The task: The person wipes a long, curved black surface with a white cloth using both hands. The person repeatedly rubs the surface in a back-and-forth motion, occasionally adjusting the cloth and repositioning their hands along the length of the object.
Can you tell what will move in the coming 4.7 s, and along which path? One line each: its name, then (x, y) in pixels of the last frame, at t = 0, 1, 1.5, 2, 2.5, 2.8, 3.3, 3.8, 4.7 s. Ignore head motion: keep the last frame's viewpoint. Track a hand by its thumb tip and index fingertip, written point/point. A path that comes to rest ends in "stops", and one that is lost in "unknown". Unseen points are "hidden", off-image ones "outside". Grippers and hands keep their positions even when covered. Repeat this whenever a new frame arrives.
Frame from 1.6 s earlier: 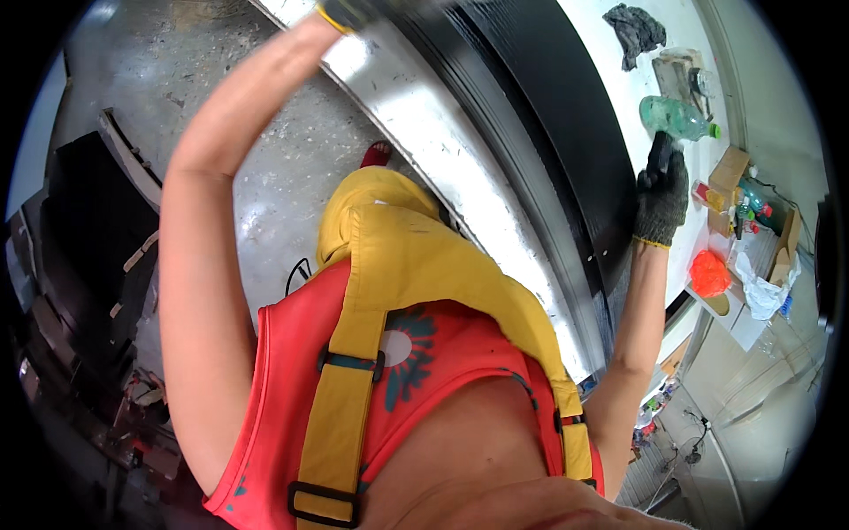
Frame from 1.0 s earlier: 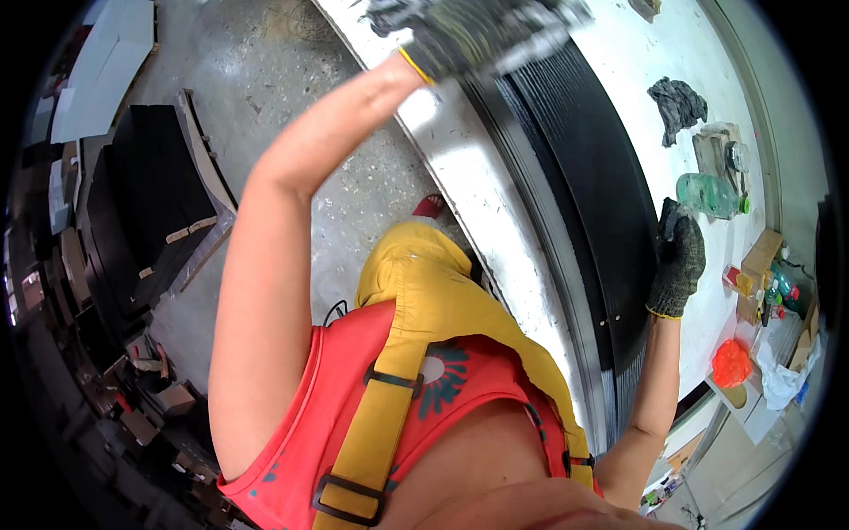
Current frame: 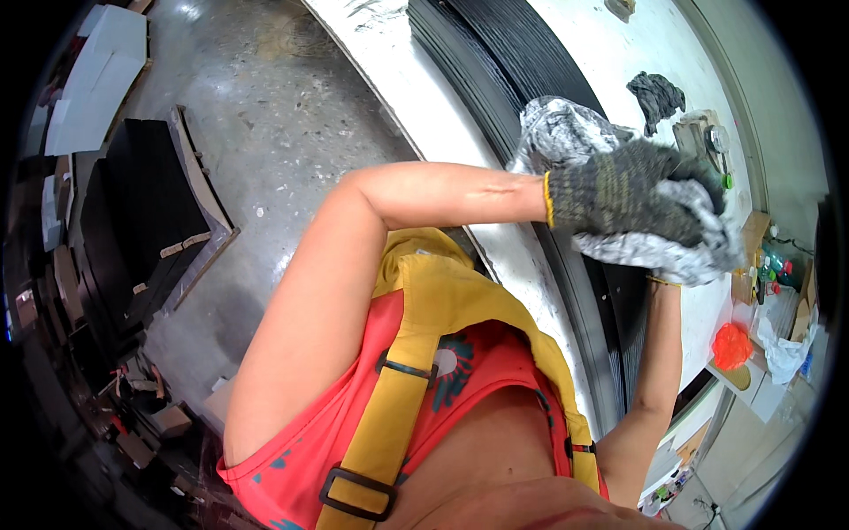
white stained cloth: (597, 179) (553, 115) (564, 113) outside (528, 67) (599, 194) (465, 7) outside (627, 190)
small dark sanding block: hidden hidden hidden hidden hidden hidden hidden outside (615, 47)
left hand: (686, 247)/(707, 202) outside outside outside outside outside outside outside (601, 50)/(605, 42)
right hand: (689, 203)/(679, 185) (579, 159)/(584, 123) (608, 157)/(600, 132) outside (570, 97)/(574, 79) (633, 233)/(635, 209) (493, 3)/outside outside (628, 188)/(636, 191)

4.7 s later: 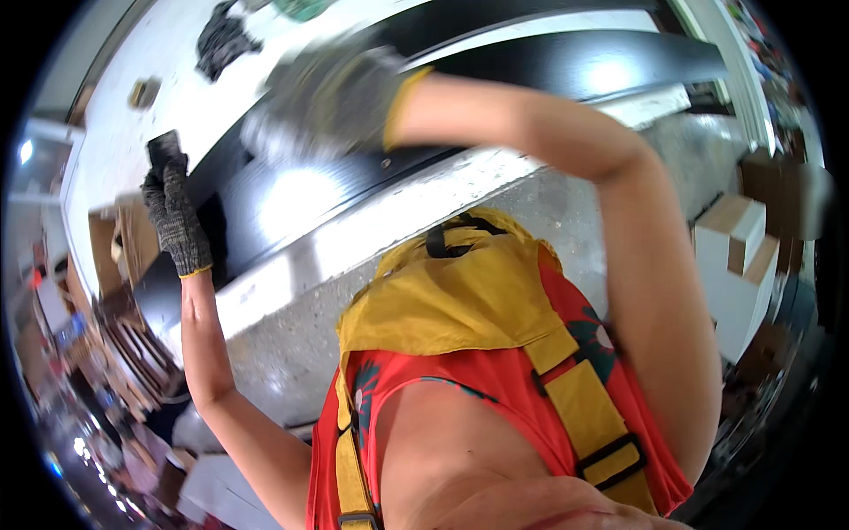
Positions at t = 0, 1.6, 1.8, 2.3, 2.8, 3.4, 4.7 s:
white stained cloth: (285, 130) (424, 129) (324, 150) (328, 134) (439, 74) (563, 37) (729, 86)
small dark sanding block: (165, 148) (250, 77) (247, 78) (237, 82) (228, 86) (183, 128) (344, 64)
left hand: (169, 169)/(166, 153) (239, 95)/(249, 86) (231, 109)/(235, 95) (220, 100)/(228, 93) (215, 100)/(228, 94) (187, 144)/(185, 126) (355, 73)/(342, 72)
right hand: (277, 140)/(291, 109) (429, 133)/(428, 106) (385, 180)/(355, 157) (384, 185)/(351, 153) (642, 80)/(648, 68) (590, 73)/(600, 52) (739, 72)/(737, 75)

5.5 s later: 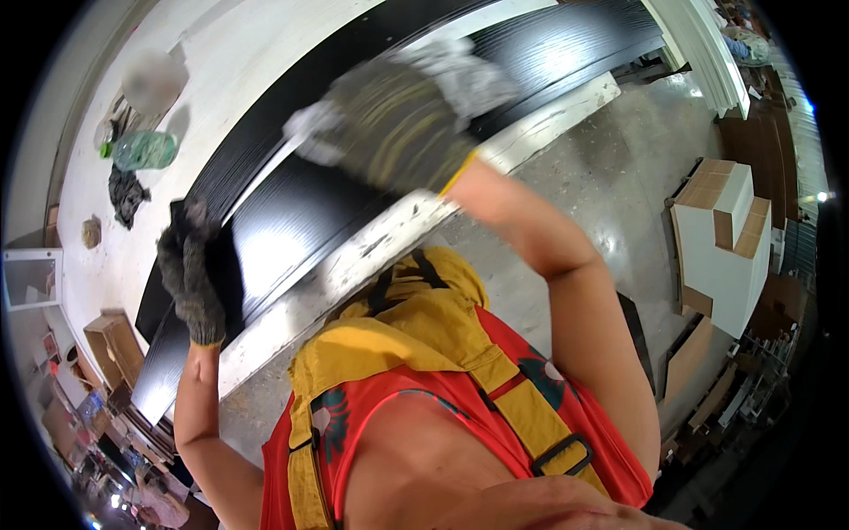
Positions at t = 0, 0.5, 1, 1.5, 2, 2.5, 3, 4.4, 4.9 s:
white stained cloth: (424, 86) (510, 46) (263, 184) (241, 251) (361, 187) (339, 208) (478, 33) (229, 321) (233, 319)
small dark sanding block: (190, 216) (136, 279) (139, 281) (134, 278) (135, 280) (144, 277) hidden (217, 170) (233, 184)
left hand: (190, 248)/(188, 220) (137, 303)/(137, 288) (143, 301)/(141, 287) (136, 295)/(139, 281) (143, 303)/(139, 289) (149, 298)/(144, 279) (146, 293)/(145, 282) (236, 326)/(213, 291) (233, 320)/(210, 291)
right hand: (326, 130)/(338, 100) (507, 34)/(518, 9) (241, 222)/(241, 198) (214, 323)/(203, 301) (363, 189)/(342, 160) (320, 247)/(289, 240) (515, 47)/(523, 10) (233, 193)/(225, 177) (235, 198)/(230, 174)

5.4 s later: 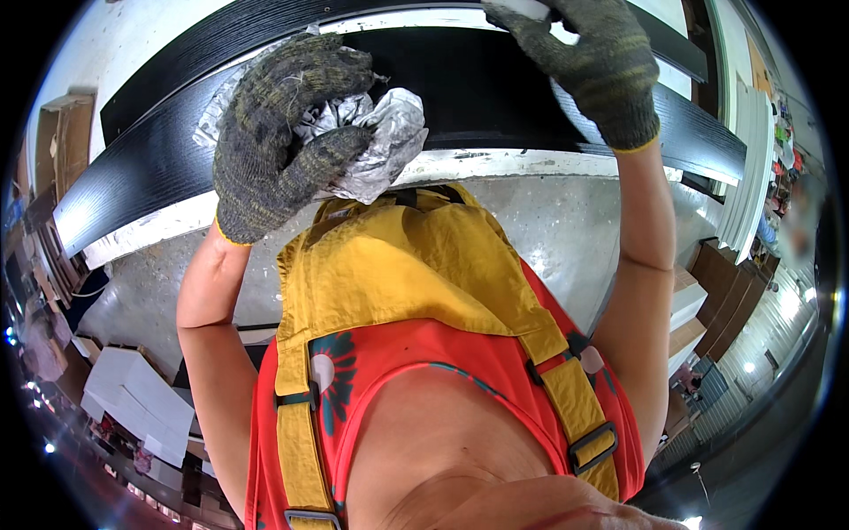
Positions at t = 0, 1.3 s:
white stained cloth: (361, 135) (380, 133)
small dark sanding block: (520, 8) (603, 33)
left hand: (351, 138)/(361, 74) (368, 138)/(374, 71)
right hand: (508, 10)/outside (608, 45)/(607, 26)

